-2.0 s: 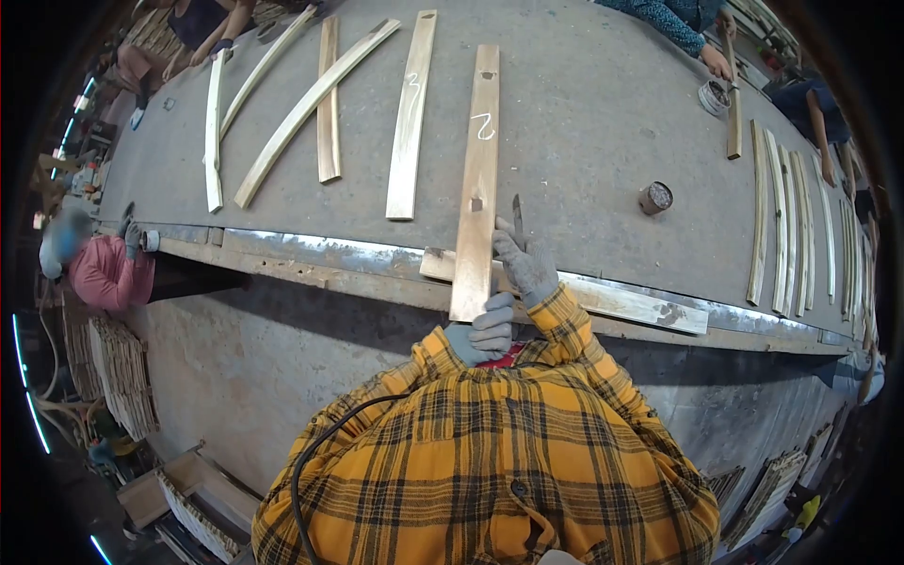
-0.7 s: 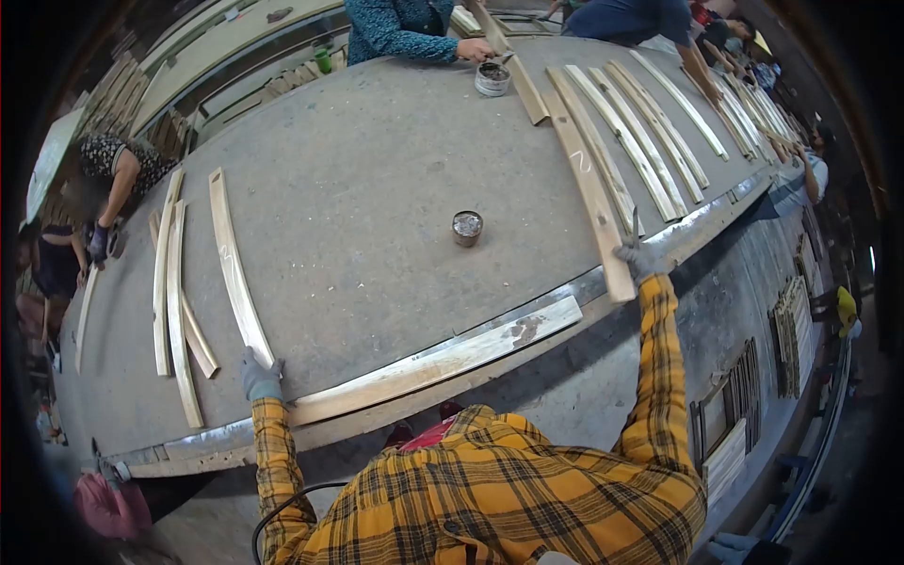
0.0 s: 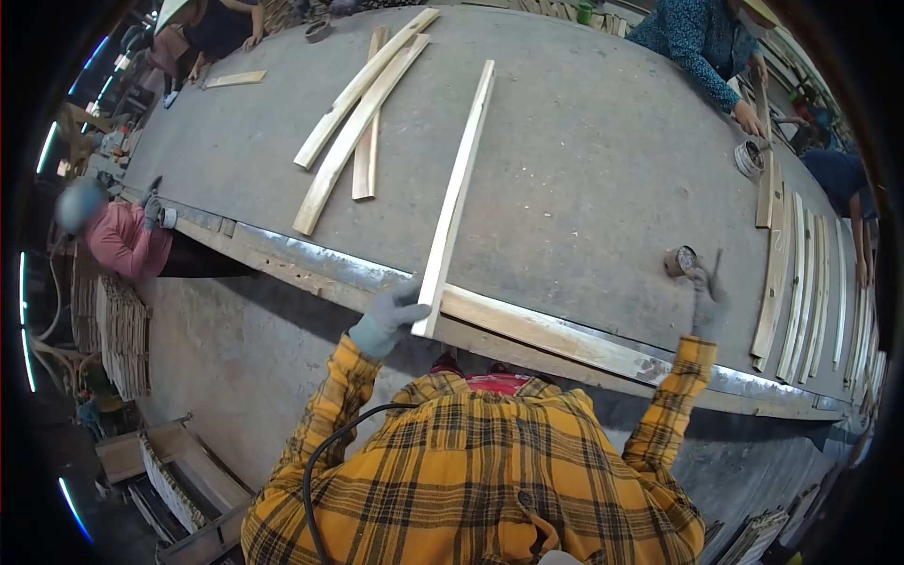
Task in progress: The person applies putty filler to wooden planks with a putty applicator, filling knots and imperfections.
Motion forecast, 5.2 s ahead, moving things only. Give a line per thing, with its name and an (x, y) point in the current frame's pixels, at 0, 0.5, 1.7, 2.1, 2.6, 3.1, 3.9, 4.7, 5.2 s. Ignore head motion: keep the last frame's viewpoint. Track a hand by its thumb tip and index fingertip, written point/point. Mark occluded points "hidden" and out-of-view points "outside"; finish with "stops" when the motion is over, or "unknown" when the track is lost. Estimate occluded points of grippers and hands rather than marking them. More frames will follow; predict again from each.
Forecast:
pale wooden plank marked 2: (456, 198) (416, 224) (747, 280) (749, 239) (762, 228) stops
curved pale wooden plank: (353, 130) (353, 130) (372, 120) (432, 134) (467, 194) (425, 212) (390, 227) (488, 229) (760, 228)
metal putty applicator: (716, 268) (549, 245) hidden hidden (706, 282) (609, 250) (543, 252) hidden hidden
left hand: (426, 307)/(428, 278) (363, 304)/(395, 320) (333, 218)/(316, 196) (381, 245)/(365, 228) (394, 314)/(377, 276) (333, 321)/(324, 283) (331, 303)/(362, 317) (376, 291)/(397, 299) (383, 276)/(391, 280)
right hand: (694, 275)/(699, 259) (531, 255)/(532, 242) (704, 354)/(736, 333) (732, 288)/(758, 284) (696, 283)/(715, 273) (588, 246)/(608, 230) (523, 251)/(540, 235) (463, 265)/(481, 251) (740, 269)/(762, 252)

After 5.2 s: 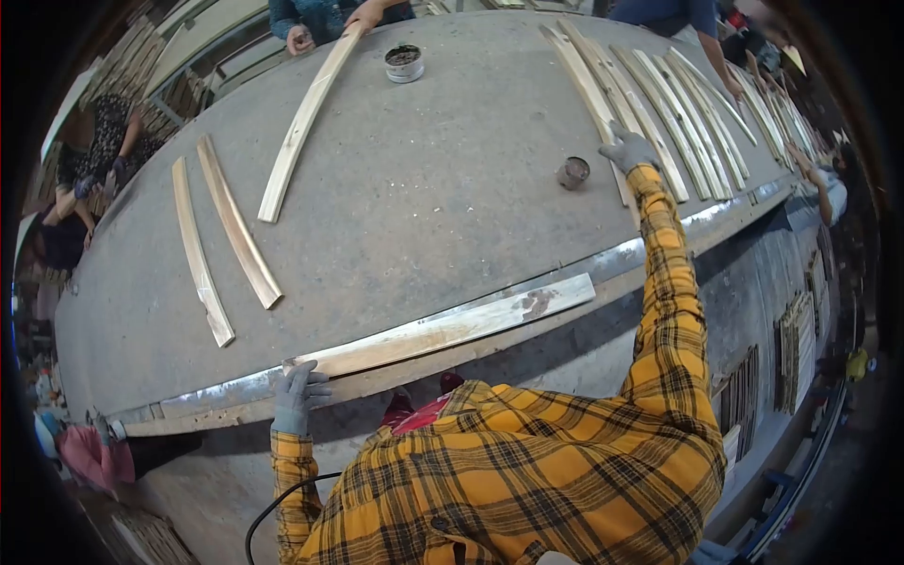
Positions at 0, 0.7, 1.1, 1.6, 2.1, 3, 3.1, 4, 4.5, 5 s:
curved pale wooden plank: (595, 106) (555, 116) stops
reddish wooden plank with chalk slash: (233, 226) (227, 222) (229, 250) (245, 311) (267, 284) (571, 117) (566, 110) (592, 127) stops
pale wooden plank with dark edge notch: (194, 254) (194, 254) (194, 254) (194, 254) (194, 254) (210, 244) (213, 250) (291, 266) (556, 138) (559, 110)
metal putty applicator: hidden hidden hidden hidden (286, 294) hidden hidden (316, 256) hidden hidden
small dark putty can: (572, 172) (578, 168) (571, 169) (427, 198) (458, 192) stops
left hand: (304, 366)/(313, 364) (274, 284)/(242, 282) (271, 332)/(254, 318) (275, 391)/(291, 379) (304, 374)/(323, 360) (250, 306)/(244, 309) (255, 311)/(247, 308) (334, 386)/(303, 350) (323, 373)/(311, 344) (345, 374)/(334, 343)
right hand: (600, 151)/(613, 124) (565, 182)/(579, 142) (555, 181)/(563, 156) (393, 226)/(398, 187) (279, 317)/(279, 326) (574, 172)/(593, 151) (570, 157)/(599, 132) (306, 269)/(304, 282) (552, 183)/(577, 151) (578, 165)/(592, 149)

